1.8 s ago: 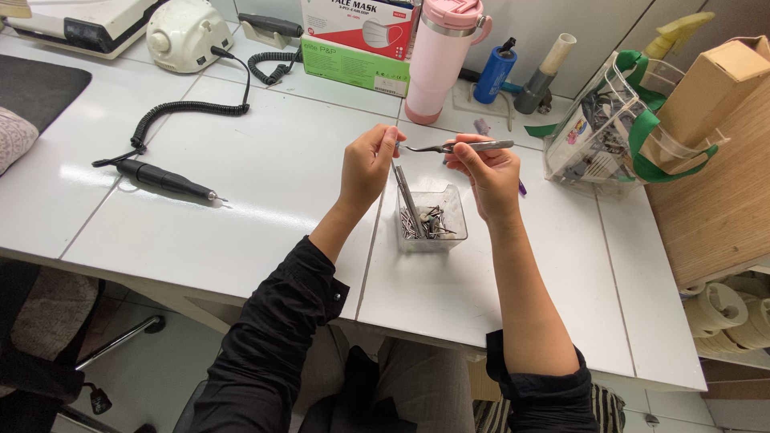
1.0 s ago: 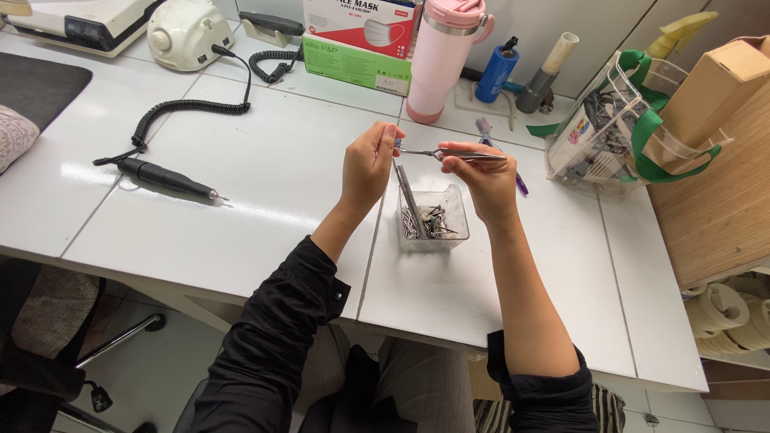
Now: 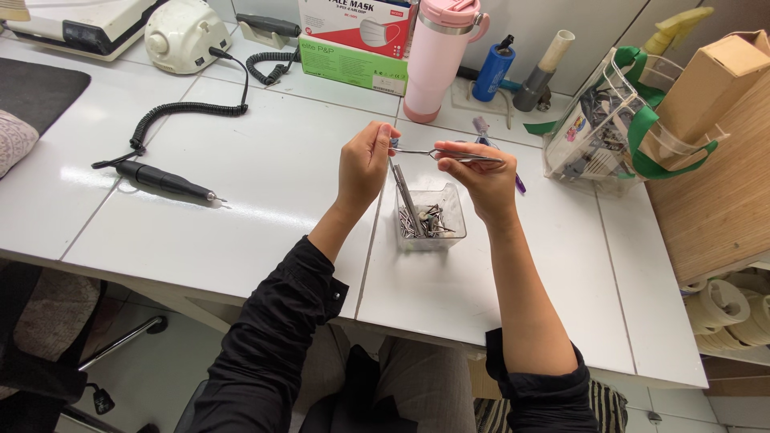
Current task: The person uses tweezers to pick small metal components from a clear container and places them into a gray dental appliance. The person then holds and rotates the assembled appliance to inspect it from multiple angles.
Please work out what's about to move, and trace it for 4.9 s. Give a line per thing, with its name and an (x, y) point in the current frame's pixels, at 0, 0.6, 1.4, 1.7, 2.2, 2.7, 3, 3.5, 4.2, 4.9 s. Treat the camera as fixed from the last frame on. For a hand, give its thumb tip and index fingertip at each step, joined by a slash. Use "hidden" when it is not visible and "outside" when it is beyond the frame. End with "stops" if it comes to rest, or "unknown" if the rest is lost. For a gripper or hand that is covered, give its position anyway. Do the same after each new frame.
curved metal tweezers: (449, 154) (448, 154) (446, 150) (447, 151) (449, 152) (442, 155) (436, 158) (437, 157) (453, 150) (465, 149)
left hand: (386, 126)/(395, 138) (388, 127)/(396, 138) (414, 146)/(419, 143) (418, 152)/(421, 145) (420, 156)/(423, 144) (375, 122)/(391, 120) (379, 127)/(392, 120) (380, 128)/(394, 123) (374, 127)/(387, 122) (368, 123)/(381, 119)
right hand: (442, 162)/(445, 144) (443, 162)/(445, 146) (447, 154)/(447, 141) (450, 153)/(449, 143) (451, 152)/(449, 143) (440, 156)/(440, 147) (432, 159)/(432, 151) (432, 160)/(433, 151) (449, 154)/(451, 144) (475, 139)/(470, 137)

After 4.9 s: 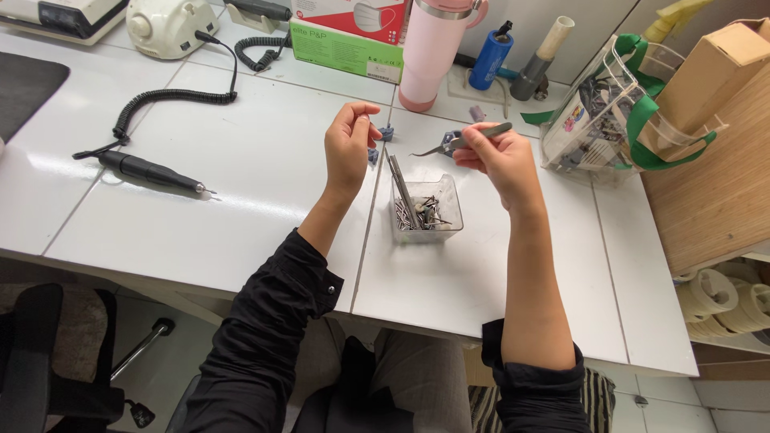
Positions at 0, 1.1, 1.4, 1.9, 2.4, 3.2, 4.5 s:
curved metal tweezers: (463, 142) (483, 195) (473, 197) (464, 199) (464, 196) (482, 186) (473, 191)
left hand: (364, 116)/(378, 111) (369, 129)/(382, 127) (369, 129)/(384, 127) (369, 128)/(383, 127) (370, 129)/(384, 126) (372, 129)/(386, 128) (374, 132)/(388, 131)
right hand: (474, 132)/(468, 130) (475, 199)/(477, 193) (464, 200)/(466, 195) (453, 203)/(456, 196) (454, 201)/(458, 194) (481, 185)/(481, 182) (470, 195)/(474, 182)

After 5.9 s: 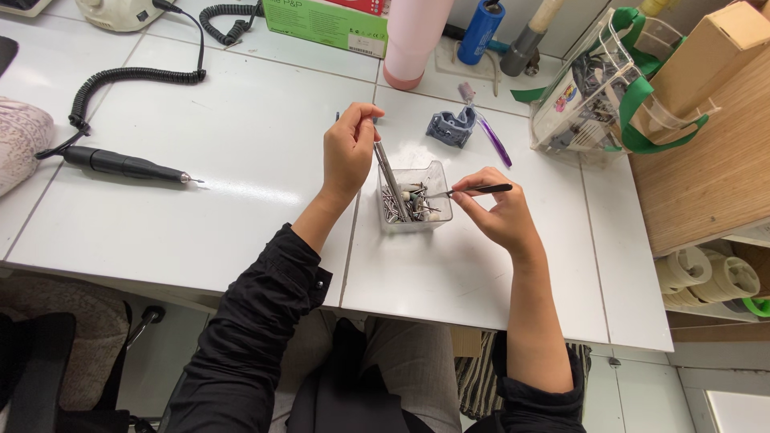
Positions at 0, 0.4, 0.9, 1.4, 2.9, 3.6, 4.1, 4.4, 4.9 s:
curved metal tweezers: (467, 191) (462, 198) (461, 196) (462, 191) (448, 197) (451, 193) (464, 183) (474, 178) (459, 191)
left hand: (367, 118)/(381, 116) (369, 120)/(383, 118) (370, 120)/(383, 119) (371, 121)/(385, 119) (377, 123)/(388, 123) (381, 127)/(390, 125) stops
right hand: (455, 196)/(456, 189) (449, 204)/(449, 197) (449, 203)/(448, 194) (451, 197)/(452, 188) (433, 201)/(436, 196) (438, 197)/(440, 187) (450, 187)/(455, 179) (464, 179)/(471, 175) (445, 193)/(449, 188)

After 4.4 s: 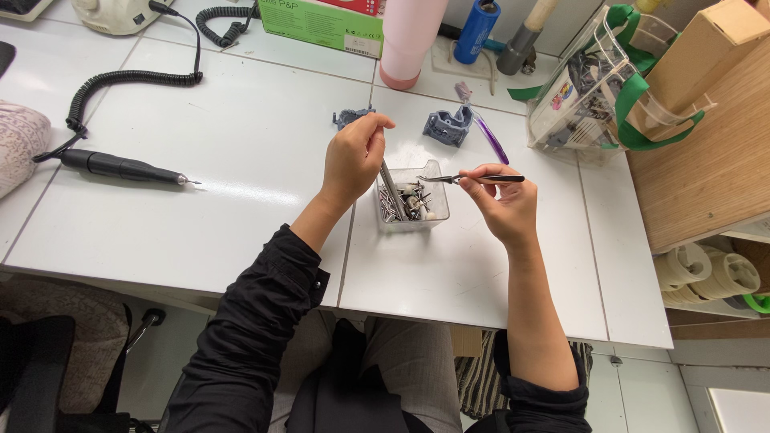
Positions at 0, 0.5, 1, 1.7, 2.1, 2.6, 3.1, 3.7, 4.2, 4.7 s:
curved metal tweezers: (472, 178) (457, 191) (449, 193) (446, 193) (453, 190) (486, 169) (492, 168) (480, 170) stops
white-tipped polishing bur: hidden hidden hidden hidden hidden (421, 160) (425, 161) (425, 141) (432, 150) (434, 154)
left hand: (378, 130)/(388, 128) (378, 129)/(388, 127) (378, 130)/(387, 128) (378, 131)/(387, 127) (378, 130)/(387, 128) (400, 144)/(405, 123) (413, 162)/(420, 156) (417, 158)/(406, 101) (426, 168)/(421, 110) (398, 139)/(406, 113)
right hand: (462, 179)/(469, 175) (443, 193)/(447, 188) (435, 197)/(439, 193) (432, 200)/(435, 192) (438, 193)/(443, 185) (478, 172)/(484, 162) (487, 168)/(491, 160) (477, 171)/(482, 165) (478, 173)/(479, 164) (478, 170)/(485, 160)

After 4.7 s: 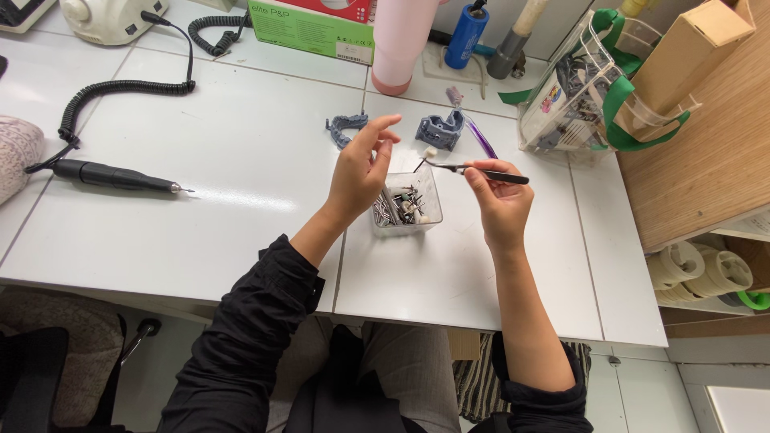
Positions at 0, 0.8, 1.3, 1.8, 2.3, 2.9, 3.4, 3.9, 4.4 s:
curved metal tweezers: (476, 172) (446, 184) (450, 185) (431, 202) (340, 238) stops
clear plastic container of metal burs: (405, 202) (405, 202) (405, 202) (405, 202) (405, 202) (405, 202) (356, 198) (306, 164) (307, 168)
white-tipped polishing bur: (426, 158) (409, 182) hidden hidden hidden hidden hidden hidden hidden
left hand: (389, 144)/(397, 118) (391, 153)/(401, 147) (392, 166)/(408, 164) (376, 145)/(388, 137) (347, 123)/(358, 105) (354, 157)/(368, 147) (386, 228)/(389, 222) (333, 201)/(340, 200) (363, 225)/(369, 221)
right hand: (470, 173)/(476, 163) (436, 187)/(440, 178) (441, 186)/(447, 182) (425, 196)/(423, 189) (475, 169)/(447, 196) (425, 195)/(393, 200) (456, 185)/(448, 190) (462, 180)/(456, 185) (468, 178)/(455, 190)

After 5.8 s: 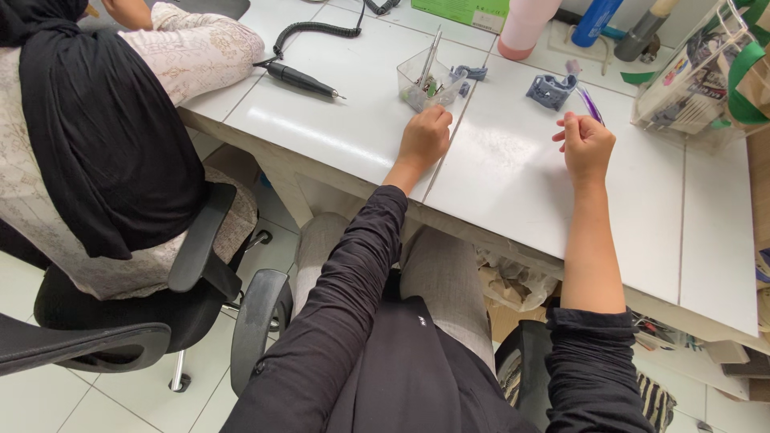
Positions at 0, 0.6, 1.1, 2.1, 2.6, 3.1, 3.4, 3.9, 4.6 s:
gray hinged dental model: (550, 91) (550, 91) (550, 91) (526, 103) (463, 135) (470, 134) (470, 130) (467, 132) (466, 171)
left hand: (443, 126)/(447, 124) (443, 127)/(447, 125) (445, 127)/(450, 125) (443, 139)/(451, 134) (461, 147)/(466, 119) (467, 147)/(467, 114) (458, 145)/(469, 114) (454, 142)/(463, 113) (460, 181)/(463, 147)
right hand: (569, 112)/(559, 126) (581, 116)/(579, 123) (590, 131)/(597, 130) (537, 115)/(547, 94) (465, 149)/(476, 122) (454, 151)/(485, 116) (454, 147)/(490, 119) (456, 150)/(489, 125) (476, 174)/(479, 159)

